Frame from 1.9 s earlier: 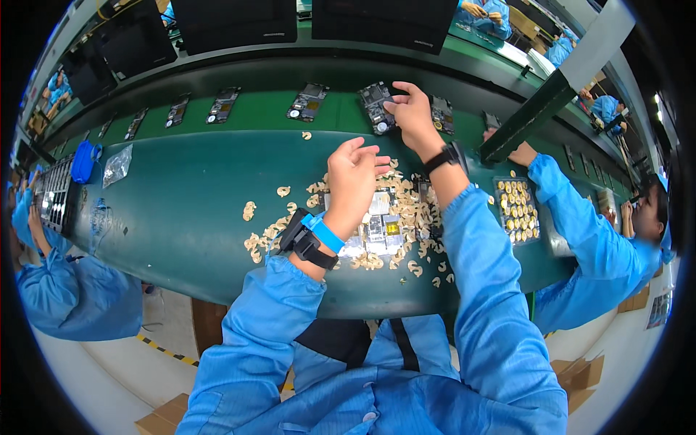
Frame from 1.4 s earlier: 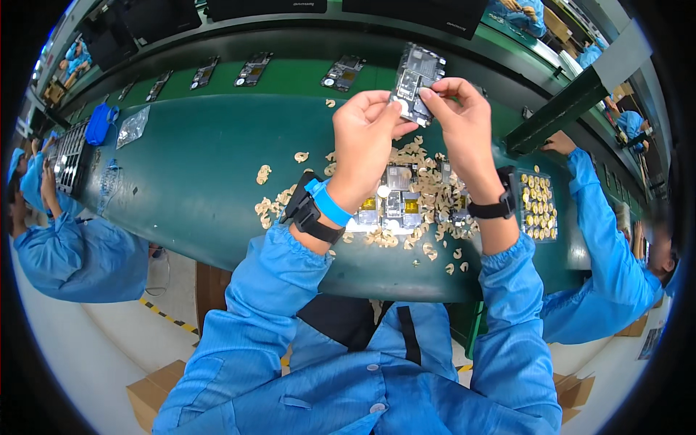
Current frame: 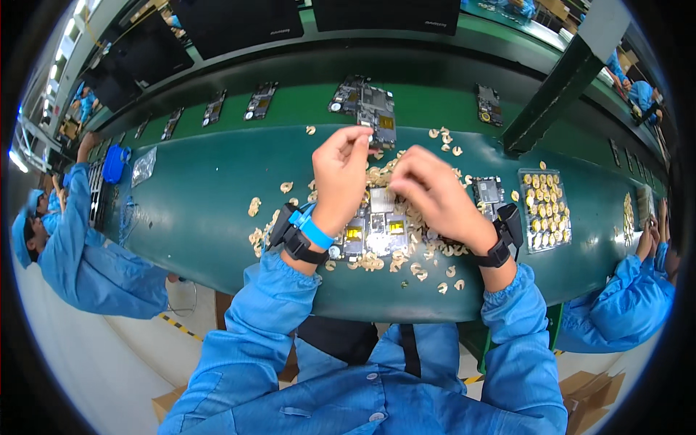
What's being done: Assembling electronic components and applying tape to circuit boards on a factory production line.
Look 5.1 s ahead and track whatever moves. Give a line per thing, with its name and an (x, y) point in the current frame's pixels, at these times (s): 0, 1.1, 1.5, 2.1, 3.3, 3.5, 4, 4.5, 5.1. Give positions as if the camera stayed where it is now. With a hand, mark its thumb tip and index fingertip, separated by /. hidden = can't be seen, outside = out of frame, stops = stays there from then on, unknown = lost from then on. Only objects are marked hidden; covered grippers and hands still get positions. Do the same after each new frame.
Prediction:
dark circuit board with silver shields: (376, 115) (427, 130) (419, 135) (418, 142) (420, 137) (420, 129) (431, 136) (412, 137) (426, 148)
small yellow adhesive ring: hidden (407, 152) (408, 155) (403, 157) (385, 146) (385, 148) (387, 147) (360, 131) (384, 146)
left hand: (366, 136)/(372, 131) (402, 157)/(404, 155) (400, 160)/(401, 155) (399, 162)/(400, 156) (372, 147)/(375, 144) (370, 147)/(373, 147) (377, 151)/(385, 144) (357, 135)/(367, 137) (368, 143)/(378, 144)
right hand: (397, 183)/(401, 180) (418, 157)/(415, 157) (422, 158)/(421, 146) (419, 164)/(418, 154) (397, 162)/(407, 160) (395, 164)/(409, 164) (396, 156)/(402, 159) (408, 149)/(411, 149) (394, 166)/(402, 154)

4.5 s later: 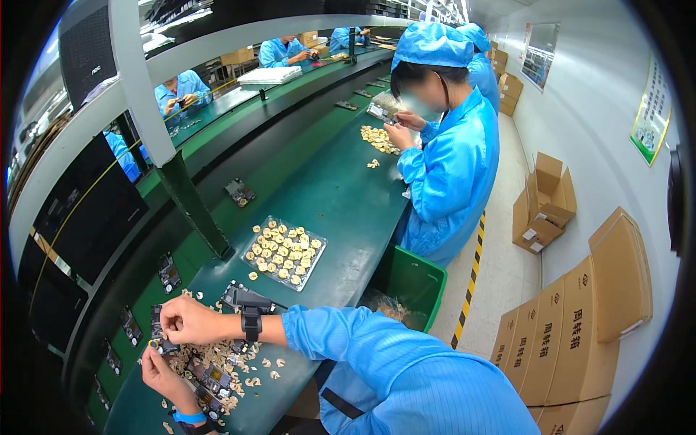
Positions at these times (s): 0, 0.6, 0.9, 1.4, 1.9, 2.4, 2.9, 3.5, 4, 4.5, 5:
dark circuit board with silver shields: (162, 327) (172, 326) (178, 341) (162, 338) (143, 334) (151, 335) (147, 339) (146, 338) (146, 340) (144, 339) (140, 334)
left hand: (151, 347)/(158, 342) (159, 347)/(165, 340) (158, 345)/(166, 340) (158, 354)/(164, 352) (175, 346)/(171, 334) (173, 342)/(171, 327) (172, 341)/(169, 327) (175, 342)/(168, 327) (173, 341)/(167, 328) (165, 341)/(158, 330) (170, 340)/(161, 327)
right hand: (168, 335)/(171, 331) (172, 351)/(171, 339) (171, 343)/(171, 335) (165, 351)/(163, 344) (175, 330)/(177, 327) (182, 337)/(184, 333) (181, 336)/(184, 331) (180, 337)/(186, 333) (181, 339)/(185, 336) (177, 326)/(193, 319) (176, 326)/(186, 330)

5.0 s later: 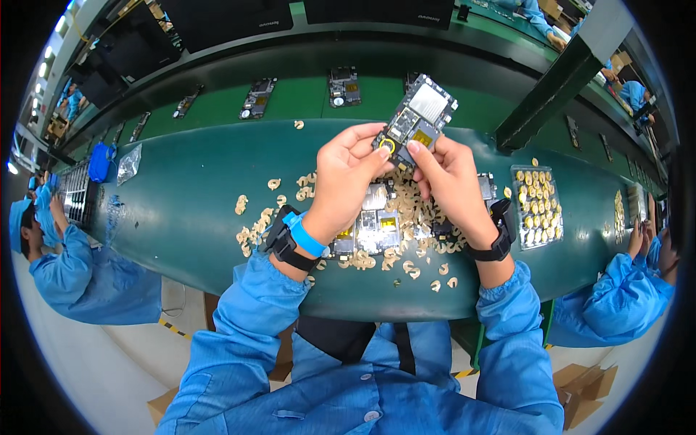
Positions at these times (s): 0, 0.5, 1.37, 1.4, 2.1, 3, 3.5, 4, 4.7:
dark circuit board with silver shields: (416, 120) (422, 105) (482, 93) stops
dark circuit board with silver shields: (412, 82) (422, 87) (430, 93) (431, 94) (405, 128) (392, 125) (412, 149) (390, 131) (395, 134)
small yellow adhesive ring: (387, 146) (408, 135) hidden hidden (495, 109) (495, 109) (495, 109) hidden hidden
small yellow adhesive ring: hidden hidden hidden hidden hidden (406, 154) (406, 162) (393, 141) (398, 146)
left hand: (387, 149)/(386, 127) (388, 147)/(389, 131) (381, 153)/(389, 146) (380, 153)/(388, 146) (388, 145)/(399, 137) (399, 163)/(403, 155) (399, 162)/(409, 167) (387, 146)/(398, 145) (393, 152)/(400, 143)
right hand: (411, 146)/(410, 159) (440, 122)/(437, 129) (434, 91)/(447, 83) (432, 91)/(446, 83) (511, 174)/(521, 165) (413, 148)/(408, 146) (415, 158)/(408, 150) stops

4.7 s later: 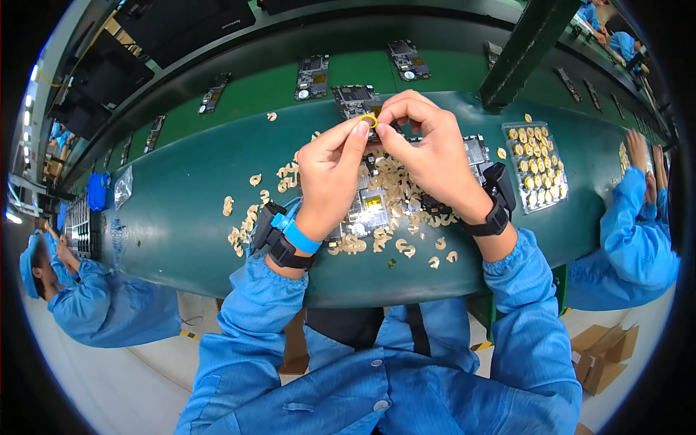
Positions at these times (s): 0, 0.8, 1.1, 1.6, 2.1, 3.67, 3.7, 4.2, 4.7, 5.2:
dark circuit board with silver shields: (359, 109) (356, 90) (357, 89) (369, 103) (366, 100) (394, 110) (394, 110) (387, 107) (380, 108) (370, 100)
small yellow adhesive ring: (369, 121) (368, 123) (365, 118) (366, 127) (366, 119) (370, 143) (370, 143) (361, 141) (357, 142) (339, 138)
left hand: (364, 128)/(372, 117) (363, 133)/(369, 123) (356, 128)/(364, 118) (360, 128)/(374, 129) (359, 129)/(365, 104) (372, 139)/(377, 104) (372, 139)/(377, 104) (366, 136)/(372, 102) (365, 131)/(367, 99) (346, 128)/(361, 95)
right hand: (383, 129)/(385, 123) (389, 138)/(393, 129) (404, 139)/(412, 136) (392, 139)/(389, 128) (395, 122)/(397, 117) (389, 137)/(401, 137) (389, 136)/(401, 136) (385, 140)/(394, 138) (384, 135)/(386, 129) (384, 135)/(381, 127)

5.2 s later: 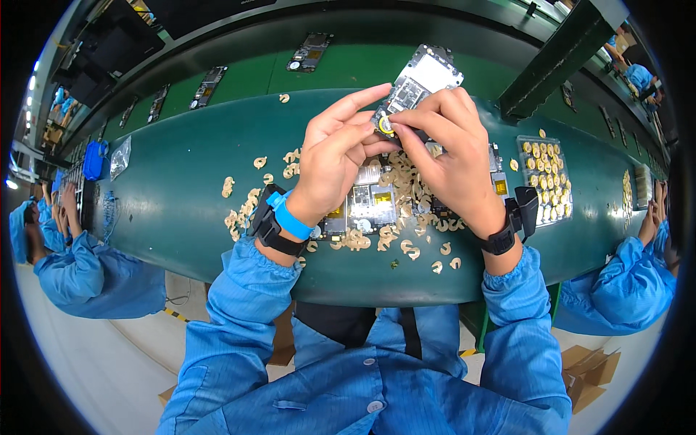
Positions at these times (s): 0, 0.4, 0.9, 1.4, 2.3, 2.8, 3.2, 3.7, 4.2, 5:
dark circuit board with silver shields: (418, 90) (407, 79) (408, 50) (450, 57) stops
dark circuit board with silver shields: (417, 63) (417, 63) (417, 63) (465, 54) (461, 104) (473, 110) (385, 74) (407, 85) (411, 81) (452, 92)
small yellow adhesive ring: (386, 125) (373, 112) (391, 69) (449, 73) stops
small yellow adhesive ring: hidden hidden hidden hidden hidden (510, 136) (391, 119) (386, 123) (394, 128) (394, 126)
left hand: (368, 118)/(385, 87) (377, 120)/(376, 79) (361, 111)/(341, 77) (383, 121)/(388, 102) (378, 117)/(383, 92) (388, 136)/(400, 134) (392, 129)/(395, 128) (384, 126)/(389, 129) (383, 129)/(387, 122) (387, 133)/(401, 130)
right hand: (406, 130)/(405, 122) (435, 98)/(449, 97) (414, 54)/(423, 62) (467, 58)/(478, 41) (542, 159)/(546, 149) (520, 133)/(513, 131) (398, 125)/(394, 110) (403, 134)/(403, 126) (407, 139)/(410, 133) (410, 130)/(415, 126)

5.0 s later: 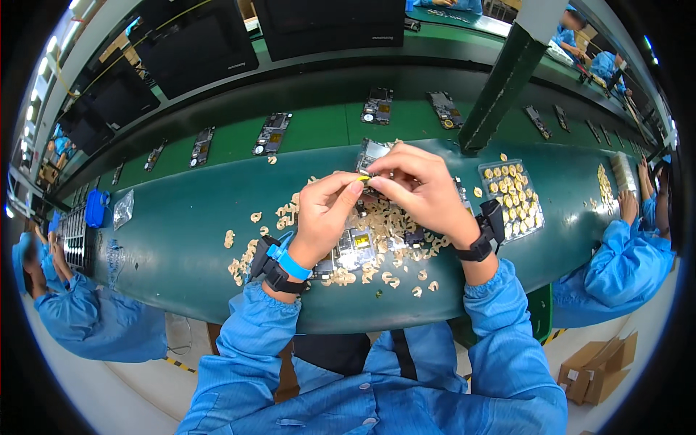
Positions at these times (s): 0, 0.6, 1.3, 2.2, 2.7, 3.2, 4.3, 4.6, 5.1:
dark circuit board with silver shields: (375, 159) (371, 161) (387, 149) (387, 155) (386, 154) (385, 153) (384, 152) (384, 148) (391, 125)
small yellow adhesive ring: (364, 178) (361, 177) (371, 177) (368, 181) (367, 181) (365, 181) (361, 180) (362, 177) (378, 147)
left hand: (359, 185)/(371, 180) (352, 176)/(366, 176) (352, 177)/(357, 155) (357, 176)/(368, 161) (367, 181)/(372, 162) (363, 178)/(368, 161) (358, 175)/(363, 160) (361, 174)/(365, 156) (358, 172)/(353, 153)
right hand: (377, 180)/(381, 176) (377, 183)/(379, 174) (381, 176)/(384, 174) (380, 179)/(384, 176) (377, 179)/(384, 178) (374, 180)/(382, 181) (374, 182)/(377, 180) (374, 178)/(379, 176) (402, 127)/(404, 136)

